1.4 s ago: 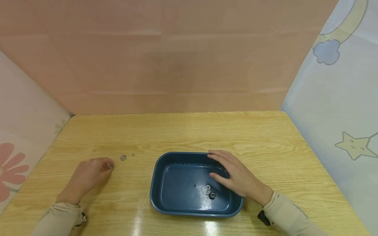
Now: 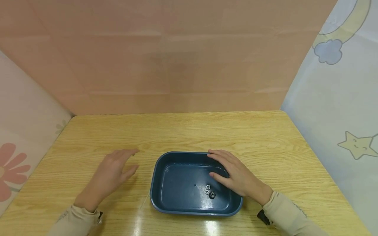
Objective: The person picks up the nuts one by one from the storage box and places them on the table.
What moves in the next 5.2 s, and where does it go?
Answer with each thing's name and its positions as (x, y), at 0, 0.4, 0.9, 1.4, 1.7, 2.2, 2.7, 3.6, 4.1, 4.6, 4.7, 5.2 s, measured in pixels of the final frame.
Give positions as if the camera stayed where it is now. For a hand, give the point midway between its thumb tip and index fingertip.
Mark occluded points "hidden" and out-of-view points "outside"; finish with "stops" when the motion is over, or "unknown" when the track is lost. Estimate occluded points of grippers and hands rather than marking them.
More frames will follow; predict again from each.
left hand: (139, 160) (150, 163) (163, 167) (177, 173) (180, 173) (178, 170) stops

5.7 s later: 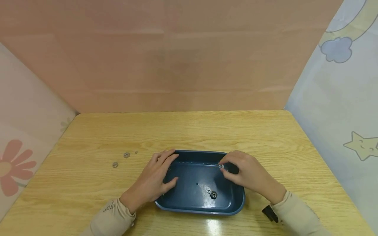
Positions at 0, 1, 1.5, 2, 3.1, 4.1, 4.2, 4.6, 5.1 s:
silver hex nut: (221, 167) (244, 149) (249, 147) stops
right hand: (225, 170) (248, 150) (254, 149) (254, 151) (255, 150) (239, 158) (237, 159) (228, 167) (219, 181)

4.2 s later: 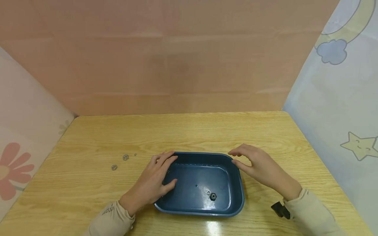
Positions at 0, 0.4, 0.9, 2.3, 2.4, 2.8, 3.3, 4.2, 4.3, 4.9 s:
small gray metal nut: (213, 195) (213, 195) (213, 195) (213, 195) (213, 195) (213, 195) (212, 192) (226, 170) (228, 168) (239, 160)
right hand: (235, 160) (227, 167) (218, 182) (215, 201) (215, 201) (216, 200) (214, 195) (229, 173) (230, 172) (243, 163)

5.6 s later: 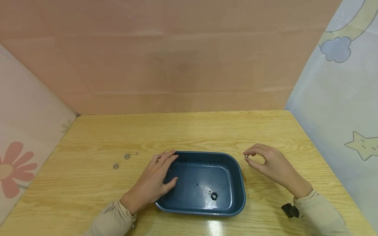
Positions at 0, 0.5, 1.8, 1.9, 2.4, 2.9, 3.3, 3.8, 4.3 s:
small gray metal nut: (246, 156) (254, 150) (266, 150) stops
right hand: (251, 159) (258, 154) (270, 154) (271, 154) (271, 156) (271, 156) (270, 155) (258, 158) (250, 163)

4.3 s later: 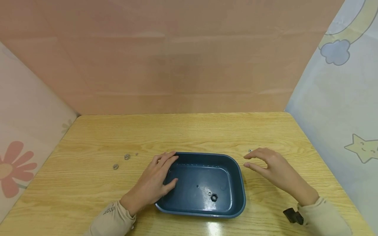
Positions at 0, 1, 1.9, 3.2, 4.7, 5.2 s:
large black hex nut: (214, 197) (214, 197) (214, 197) (214, 197) (211, 190) (212, 189)
right hand: (250, 164) (228, 180) (219, 191) (215, 202) (213, 194) (214, 193)

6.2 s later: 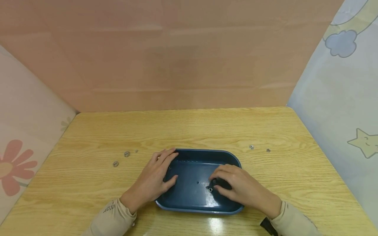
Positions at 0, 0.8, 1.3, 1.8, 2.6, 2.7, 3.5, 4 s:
large black hex nut: (214, 182) (232, 158) (244, 149) (255, 143) (269, 141) (270, 141) (280, 144) (280, 144)
right hand: (216, 186) (234, 161) (248, 151) (258, 146) (272, 143) (273, 143) (283, 145) (283, 145)

